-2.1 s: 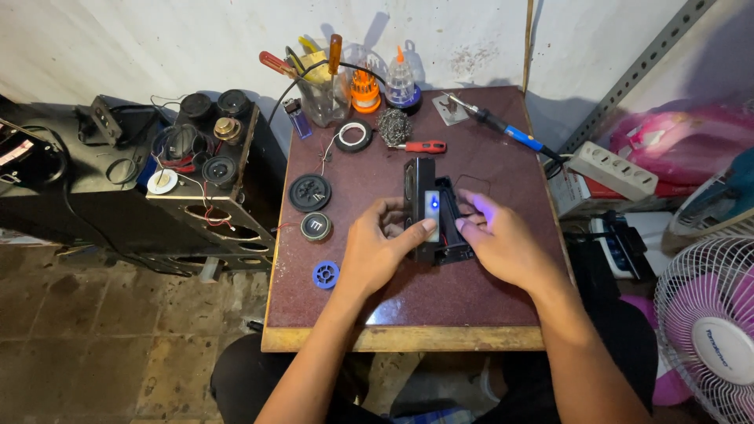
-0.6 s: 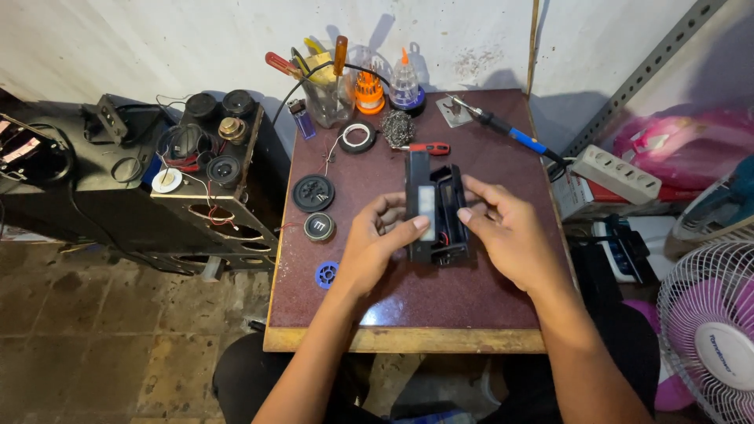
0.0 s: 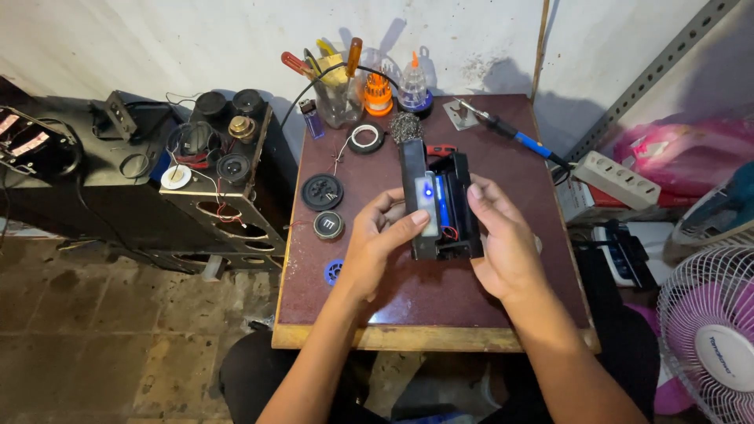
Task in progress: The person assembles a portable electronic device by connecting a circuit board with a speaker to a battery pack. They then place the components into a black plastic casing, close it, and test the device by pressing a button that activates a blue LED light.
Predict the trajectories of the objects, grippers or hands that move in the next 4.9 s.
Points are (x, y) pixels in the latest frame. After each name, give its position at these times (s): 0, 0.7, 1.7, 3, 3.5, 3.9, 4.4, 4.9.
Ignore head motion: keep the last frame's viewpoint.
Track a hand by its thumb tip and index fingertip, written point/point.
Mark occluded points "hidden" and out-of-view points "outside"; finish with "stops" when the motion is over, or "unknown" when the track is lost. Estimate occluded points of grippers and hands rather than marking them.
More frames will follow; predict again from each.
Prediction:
black speaker front casing with blue LED: (418, 200) (427, 207) (429, 207) (436, 213) (442, 216) stops
black rear casing with blue battery: (455, 206) (466, 206) (489, 207) (476, 211) stops
left hand: (426, 215)/(426, 193) (433, 229)/(420, 195) (437, 230)/(436, 195) (445, 236)/(429, 188) (455, 240)/(427, 188) (454, 239)/(426, 190) (460, 238)/(433, 190) (452, 234)/(430, 191)
right hand: (472, 189)/(458, 175) (479, 194)/(475, 168) (494, 204)/(504, 164) (487, 199)/(488, 168) (487, 198)/(481, 170) (481, 204)/(479, 174) stops

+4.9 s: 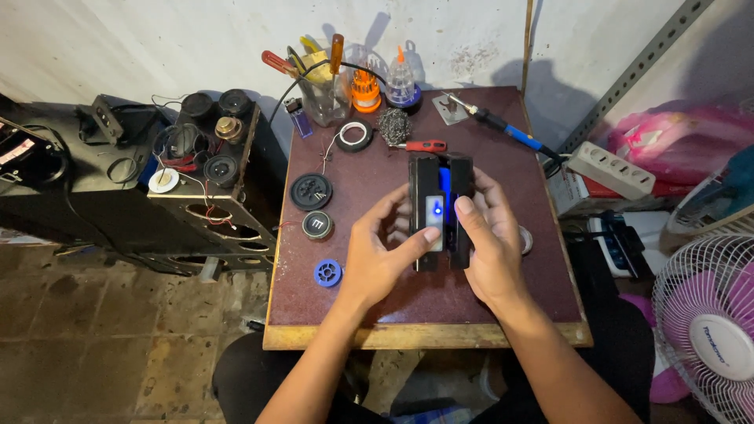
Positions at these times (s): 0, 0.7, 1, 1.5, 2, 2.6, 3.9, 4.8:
black rear casing with blue battery: (458, 212) (466, 210) (465, 209) (467, 209) (467, 208) (463, 212) (468, 207) (477, 203)
left hand: (436, 232)/(415, 188) (441, 229)/(405, 172) (439, 228)/(411, 178) (445, 234)/(408, 234) (441, 233)/(406, 233) (441, 230)/(414, 184) (428, 219)/(420, 181) (436, 233)/(416, 177)
right hand: (463, 199)/(464, 168) (471, 193)/(466, 169) (467, 191)/(460, 168) (466, 191)/(459, 169) (464, 192)/(458, 168) (466, 197)/(467, 166) (480, 192)/(475, 162) (496, 197)/(488, 158)

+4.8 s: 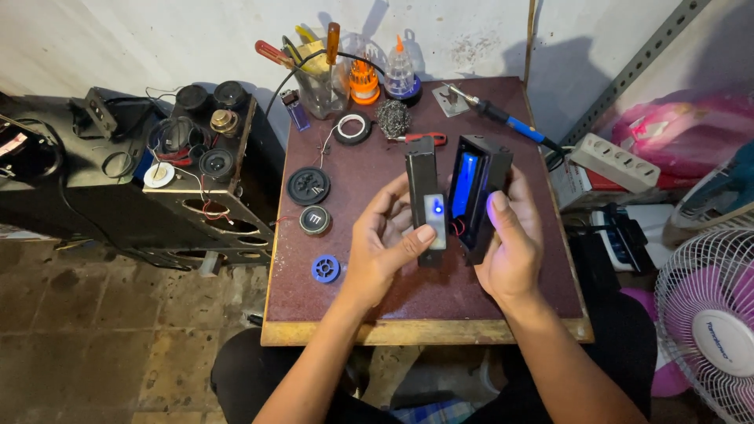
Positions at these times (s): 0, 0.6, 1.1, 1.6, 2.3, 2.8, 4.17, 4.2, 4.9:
black speaker front casing with blue LED: (426, 207) (437, 206) (439, 206) (438, 207) (442, 207) (441, 202) (495, 214) (495, 215) (453, 209)
black rear casing with blue battery: (477, 198) (474, 202) (469, 205) (469, 206) (470, 204) (470, 192) (468, 203) (467, 204) (475, 213)
left hand: (435, 230)/(415, 171) (449, 241)/(419, 174) (452, 239)/(422, 175) (451, 239)/(421, 175) (454, 247)/(423, 177) (455, 251)/(413, 173) (493, 282)/(439, 218) (491, 282)/(440, 221) (447, 249)/(418, 182)
right hand: (497, 192)/(489, 152) (479, 202)/(482, 159) (470, 200)/(478, 160) (472, 200)/(478, 159) (480, 202)/(482, 161) (484, 215)/(486, 160) (540, 198)/(466, 162) (541, 198)/(472, 158) (481, 196)/(469, 173)

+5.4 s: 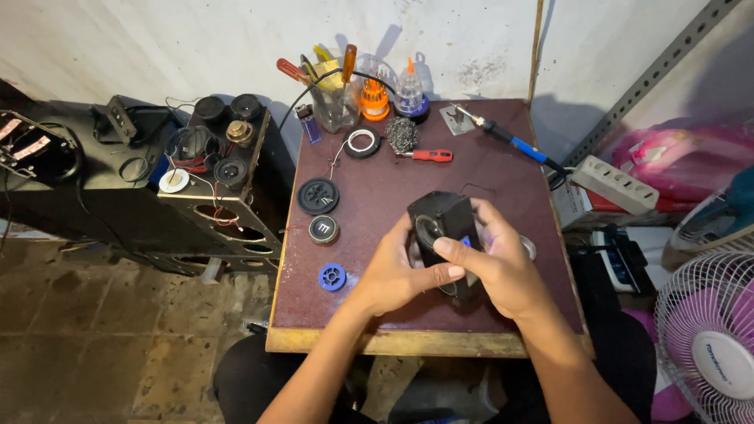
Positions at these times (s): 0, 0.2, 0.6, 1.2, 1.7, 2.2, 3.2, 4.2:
black speaker front casing with blue LED: (438, 241) (440, 246) (421, 232) stops
black rear casing with blue battery: (463, 233) (464, 237) (436, 218) (425, 213) stops
left hand: (461, 271)/(445, 215) (461, 271)/(446, 222) (437, 240)/(415, 196) (446, 257)/(389, 184) stops
right hand: (438, 241)/(447, 203) (438, 242)/(445, 205) (469, 220)/(464, 189) (448, 236)/(439, 197) stops

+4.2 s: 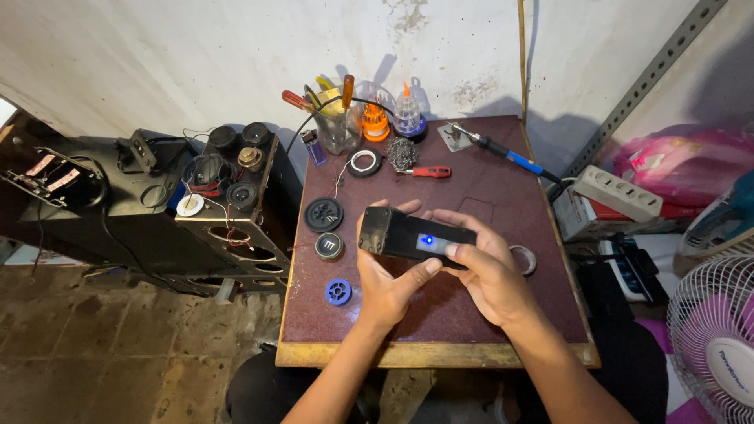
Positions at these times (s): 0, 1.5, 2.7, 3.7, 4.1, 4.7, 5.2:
black speaker front casing with blue LED: (416, 240) (417, 246) (387, 256) (425, 234) (426, 232) (458, 222) (453, 219)
black rear casing with blue battery: (419, 226) (421, 228) (390, 236) (429, 213) (431, 211) (464, 205) (459, 200)
black smartphone: (601, 290) (601, 290) (601, 290) (631, 246) (657, 226) hidden hidden
left hand: (441, 263)/(384, 201) (436, 272)/(386, 203) (398, 276)/(353, 215) (436, 253)/(399, 192) (437, 248)/(400, 190) (463, 242)/(430, 179) (465, 245)/(427, 171)
right hand: (447, 247)/(434, 209) (433, 255)/(437, 209) (578, 181)/(573, 169) (608, 273)/(635, 246) (621, 255)/(662, 224) (623, 319)/(661, 314) (646, 330)/(680, 325)

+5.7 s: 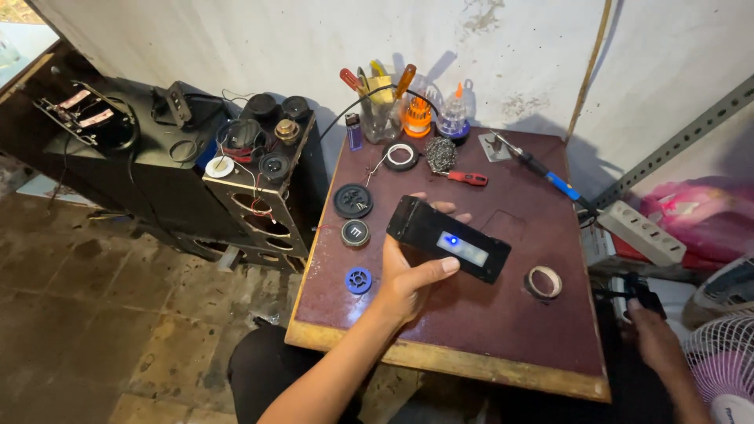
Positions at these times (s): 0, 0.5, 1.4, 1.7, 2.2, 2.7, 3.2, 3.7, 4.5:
black speaker front casing with blue LED: (448, 243) (429, 253) (432, 255) (433, 256) (433, 257) (433, 256) (433, 255) (434, 256) (421, 240)
black rear casing with blue battery: (454, 225) (433, 235) (438, 239) (438, 238) (438, 239) (439, 238) (439, 239) (440, 239) (424, 225)
left hand: (454, 264)/(427, 199) (443, 275)/(408, 215) (463, 284)/(415, 219) (463, 283)/(415, 219) (463, 284)/(414, 220) (464, 283)/(415, 219) (465, 284)/(416, 219) (466, 283)/(416, 219) (438, 259)/(394, 210)
right hand: (635, 301)/(623, 315) (477, 276)/(481, 230) (455, 267)/(457, 223) (455, 268)/(457, 225) (456, 267)/(456, 224) (456, 266)/(456, 224) (457, 268)/(456, 224) (457, 267)/(457, 223) (460, 262)/(465, 218)

